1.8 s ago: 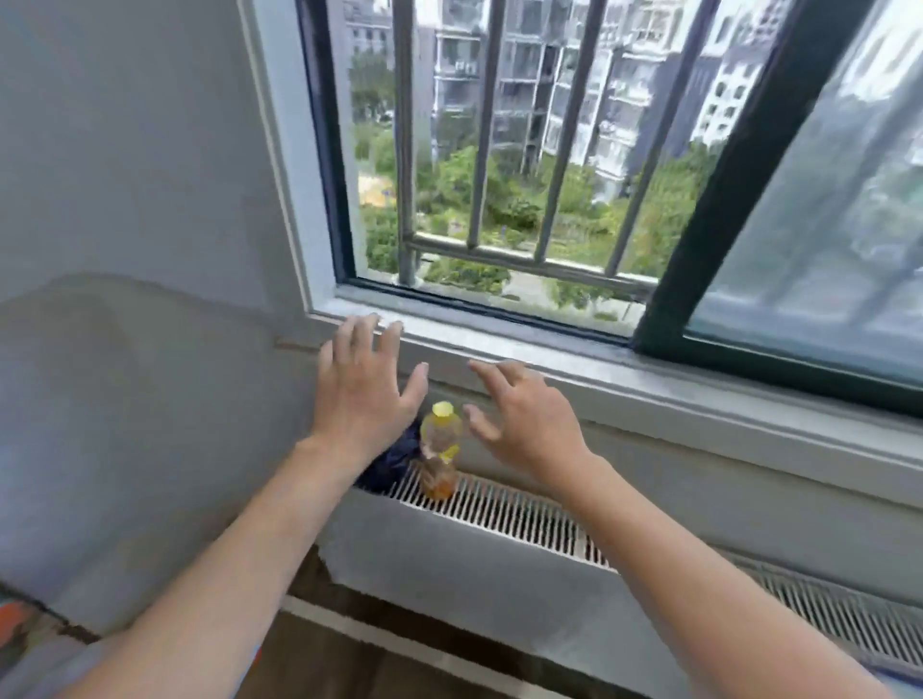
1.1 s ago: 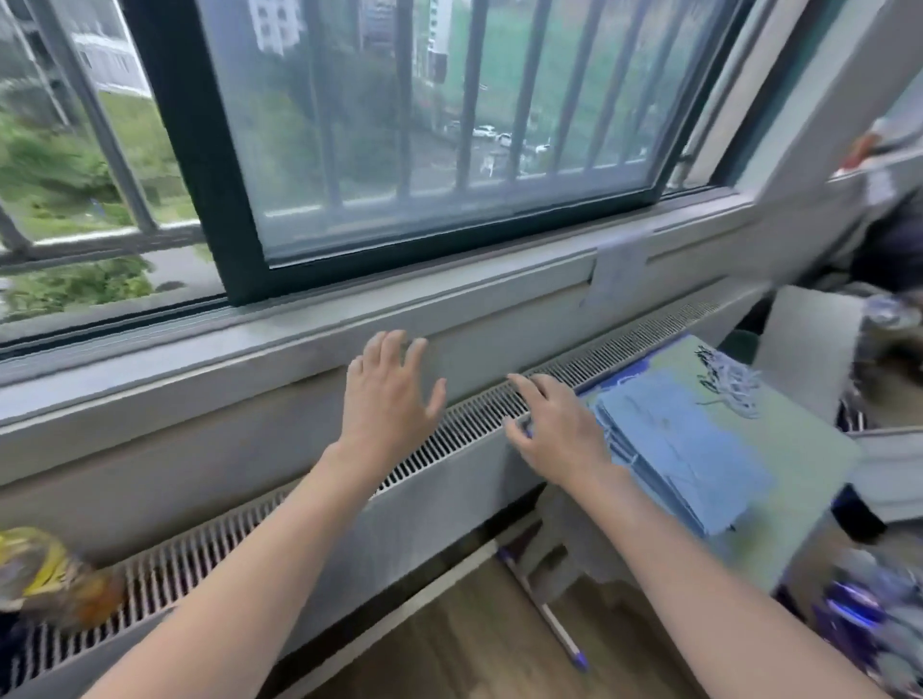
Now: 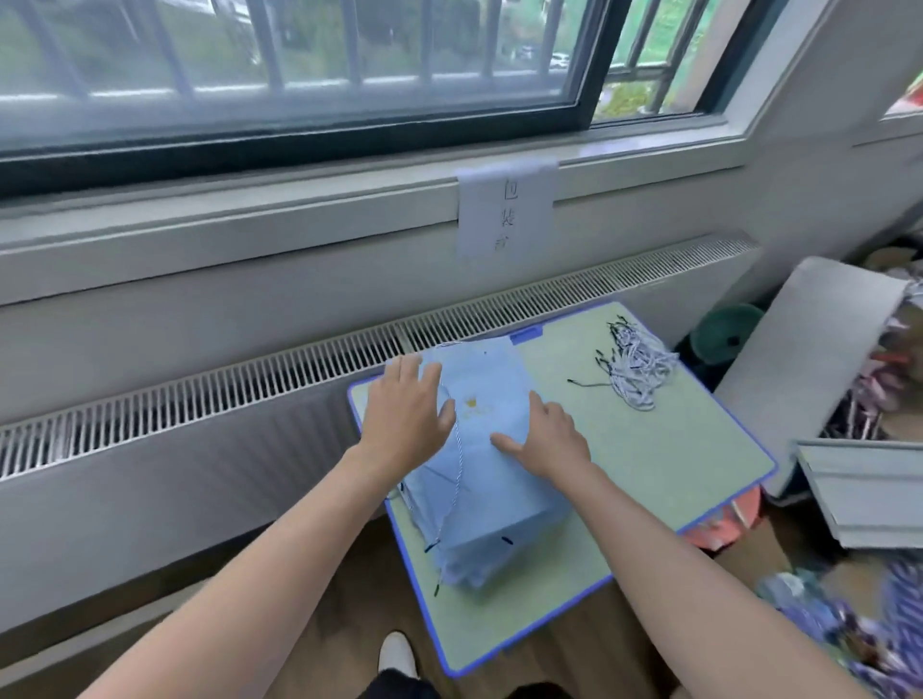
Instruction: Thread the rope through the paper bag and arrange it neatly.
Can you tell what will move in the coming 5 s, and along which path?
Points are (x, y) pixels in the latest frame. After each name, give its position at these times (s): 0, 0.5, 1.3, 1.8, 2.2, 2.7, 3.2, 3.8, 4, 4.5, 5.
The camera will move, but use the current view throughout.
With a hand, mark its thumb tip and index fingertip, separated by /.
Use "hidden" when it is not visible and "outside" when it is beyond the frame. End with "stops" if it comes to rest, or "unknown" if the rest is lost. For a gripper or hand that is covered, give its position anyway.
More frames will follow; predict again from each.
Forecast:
light blue paper bag: (483, 440) (504, 427) (576, 411) (577, 429) (591, 436) (587, 433) (604, 418) (618, 408) (624, 404) (620, 395) (632, 375)
white twisted rope handle: (459, 458) (482, 427) (568, 399) (593, 373) (616, 357) (639, 382) (639, 404) (641, 402) (648, 402) (656, 363) (649, 328)
left hand: (448, 399)/(430, 368) (462, 411)/(443, 384) (531, 347)/(532, 337) (522, 360)/(524, 356) (535, 377)/(537, 387) (554, 375)/(547, 380) (581, 358)/(591, 351) (607, 348)/(619, 340) (613, 346)/(624, 348) (602, 329)/(608, 336) (595, 350)/(607, 360)
right hand: (491, 432)/(536, 389) (539, 407)/(552, 378) (556, 409)/(564, 399) (623, 371)/(626, 379) (639, 345)/(629, 351) (639, 319)/(636, 315) (616, 347)/(608, 344) (610, 337)/(608, 337) (608, 335)/(603, 336) (626, 338)/(606, 321) (658, 317)/(645, 306)

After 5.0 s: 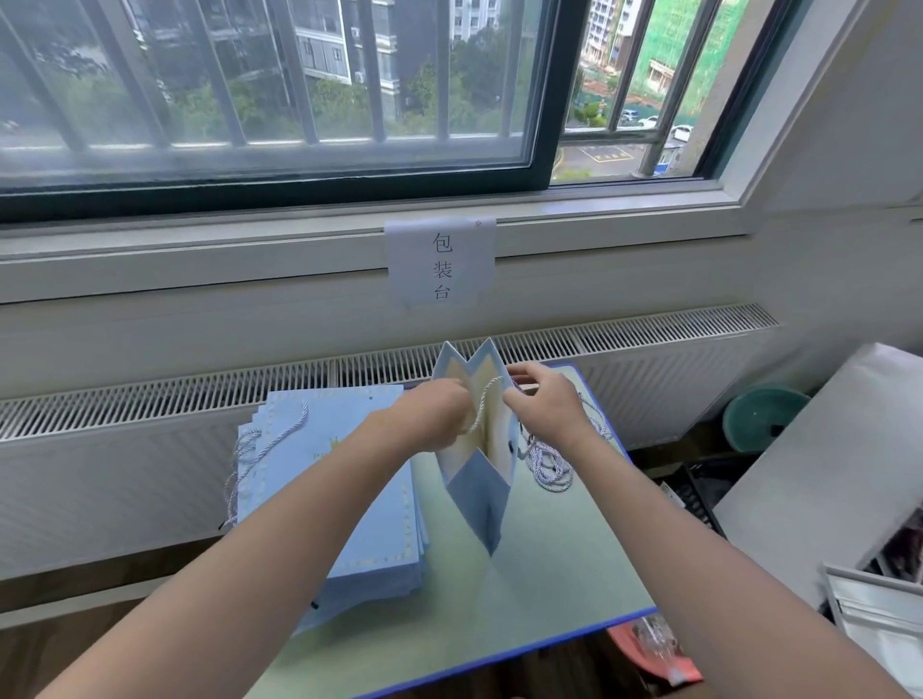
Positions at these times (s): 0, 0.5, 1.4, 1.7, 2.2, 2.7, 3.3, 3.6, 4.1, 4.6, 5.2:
light blue paper bag: (477, 447) (517, 448) (484, 410) (471, 435) (470, 458) (477, 469) (481, 473) (485, 472) (490, 468) (491, 461) (486, 452)
white twisted rope handle: hidden (415, 451) (457, 484) (502, 413) (499, 429) (503, 468) (500, 474) (502, 475) (514, 445) (499, 405) (529, 392)
left hand: (437, 413)/(444, 426) (488, 378)/(495, 384) (450, 376)/(451, 385) (434, 381)/(445, 387) (443, 401)/(454, 390) (455, 406)/(475, 403) (469, 413)/(485, 384) (475, 415)/(494, 384) (462, 404)/(480, 378) (458, 421)/(461, 428) (459, 397)/(471, 368)
right hand: (509, 388)/(499, 373) (527, 373)/(514, 375) (482, 425)/(488, 423) (547, 410)/(546, 416) (557, 397)/(549, 372) (527, 393)/(515, 383) (498, 395)/(491, 391) (499, 392)/(491, 389) (485, 413)/(488, 382) (520, 408)/(511, 391) (542, 393)/(534, 396)

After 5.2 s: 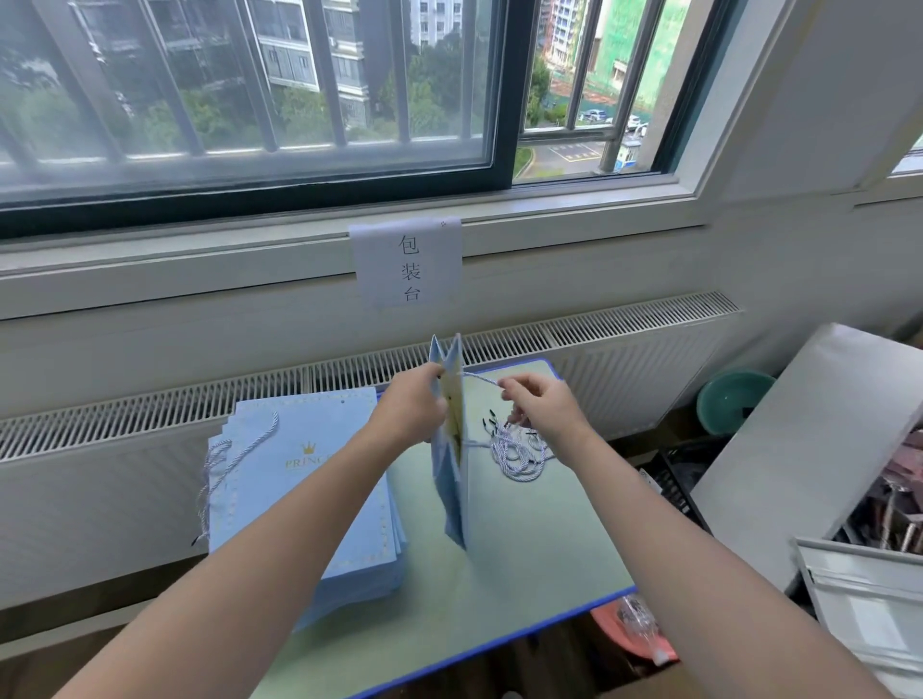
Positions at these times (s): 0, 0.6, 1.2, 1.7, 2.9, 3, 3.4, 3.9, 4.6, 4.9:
light blue paper bag: (450, 444) (453, 443) (490, 434) (500, 423) (503, 509) (496, 513) (491, 500) (491, 500) (501, 495) (484, 417)
white twisted rope handle: (493, 385) (487, 400) hidden hidden (503, 491) (501, 496) (494, 494) (494, 494) (503, 470) (476, 398)
left hand: (426, 394)/(438, 365) (435, 390)/(431, 363) (459, 436)/(456, 446) (461, 404)/(468, 391) (473, 485)/(465, 453) (475, 493)/(460, 461) (481, 487)/(461, 462) (488, 527)/(471, 495) (463, 460)/(457, 432) (407, 388)/(391, 355)
right hand: (508, 386)/(501, 389) (513, 393)/(515, 394) (511, 381)/(527, 397) (528, 375)/(535, 389) (522, 441)/(517, 427) (520, 448)/(512, 428) (492, 470)/(495, 448) (509, 495)/(504, 481) (537, 444)/(550, 460) (525, 368)/(531, 389)

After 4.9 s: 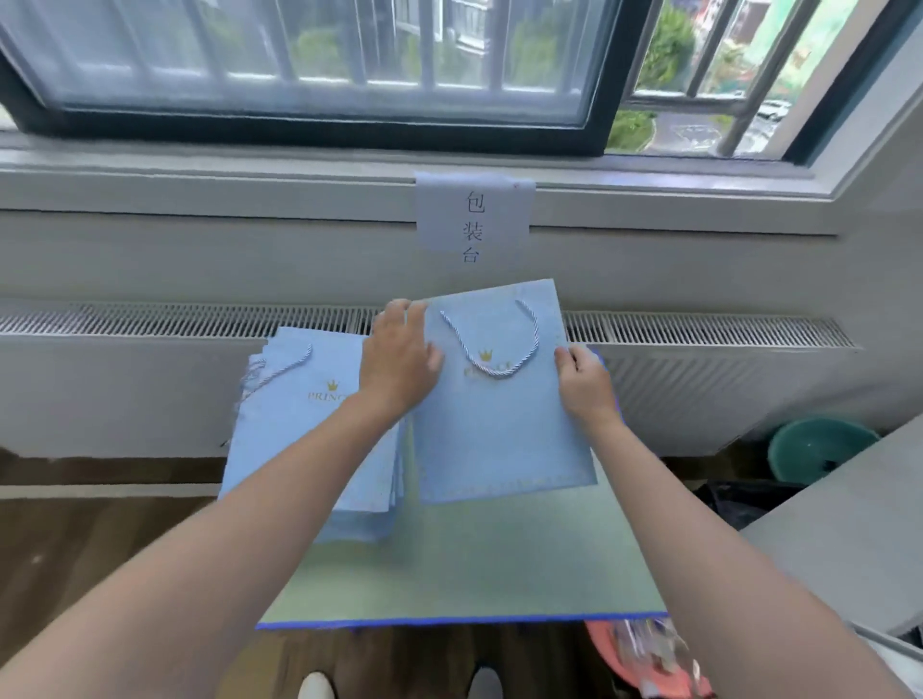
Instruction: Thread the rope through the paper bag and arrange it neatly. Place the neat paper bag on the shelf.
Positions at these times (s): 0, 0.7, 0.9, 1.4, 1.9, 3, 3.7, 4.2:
light blue paper bag: (500, 393) outside outside outside outside hidden hidden hidden
white twisted rope handle: (499, 372) outside outside outside outside hidden hidden hidden
left hand: (431, 346)/(423, 309) outside outside outside unknown
right hand: (562, 353)/(562, 376) (37, 226)/(55, 256) outside outside outside unknown

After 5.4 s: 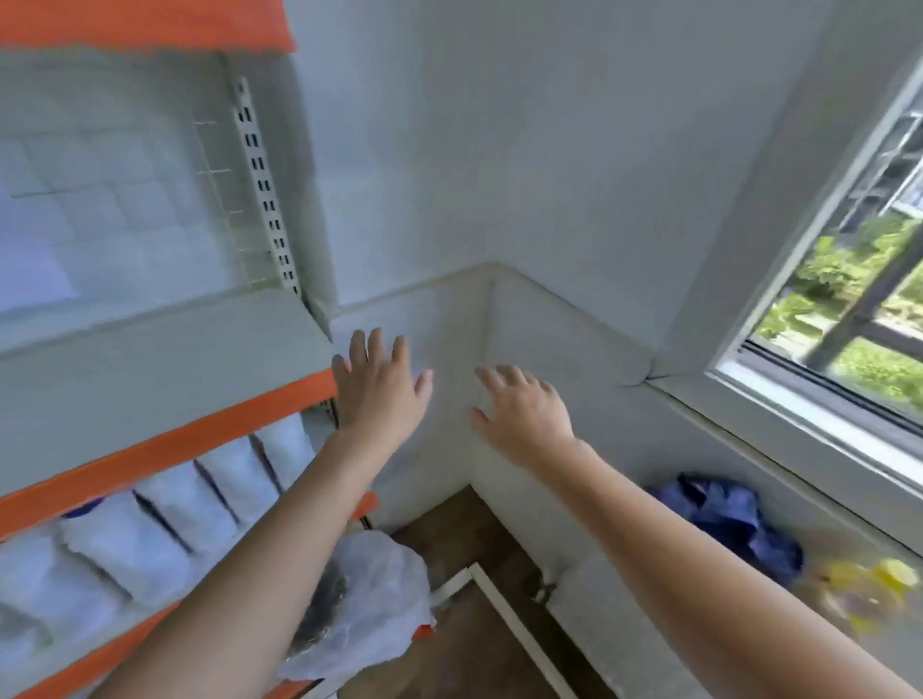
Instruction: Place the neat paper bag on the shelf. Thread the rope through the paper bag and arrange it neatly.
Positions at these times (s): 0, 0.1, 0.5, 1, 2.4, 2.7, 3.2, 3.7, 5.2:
left hand: (430, 373)/(402, 342) (504, 392)/(474, 358) outside outside unknown
right hand: (474, 405)/(484, 364) (540, 429)/(549, 385) outside outside unknown

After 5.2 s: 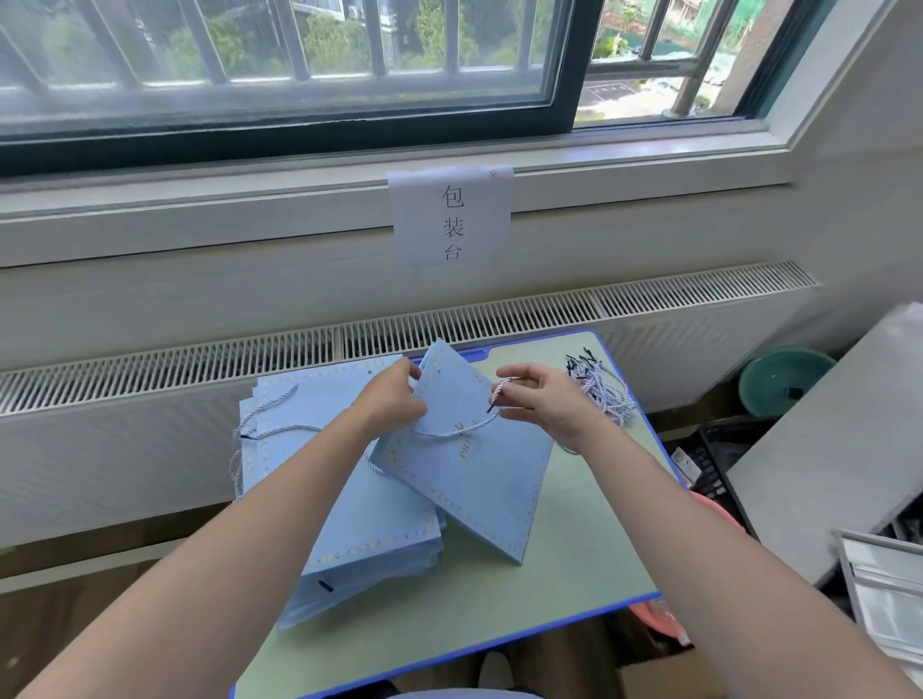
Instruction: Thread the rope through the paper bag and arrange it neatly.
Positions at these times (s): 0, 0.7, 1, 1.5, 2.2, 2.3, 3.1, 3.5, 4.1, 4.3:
light blue paper bag: (466, 451) (478, 455) (482, 456) (485, 455) (512, 439) (517, 433) (520, 395) (523, 387) (507, 380) (507, 379)
white twisted rope handle: (469, 428) (471, 444) (475, 443) (480, 440) (535, 363) (518, 362) hidden hidden hidden hidden
white twisted rope handle: (303, 429) (301, 432) (306, 438) (312, 444) (440, 471) (446, 474) (552, 449) (561, 340) (540, 353) (550, 341)
left hand: (416, 401)/(421, 384) (438, 394)/(454, 374) (447, 389)/(464, 371) (454, 388)/(472, 370) (486, 358)/(490, 371) (481, 369)/(481, 381) (522, 317)/(530, 320) (506, 324)/(503, 332) (470, 322)/(474, 332) (471, 320)/(476, 330)
right hand: (500, 387)/(496, 375) (482, 377)/(479, 379) (479, 375)/(479, 371) (479, 371)/(480, 369) (520, 368)/(518, 344) (539, 362)/(532, 342) (549, 312)/(544, 312) (552, 331)/(560, 327) (573, 389)/(579, 417) (580, 362)/(566, 387)

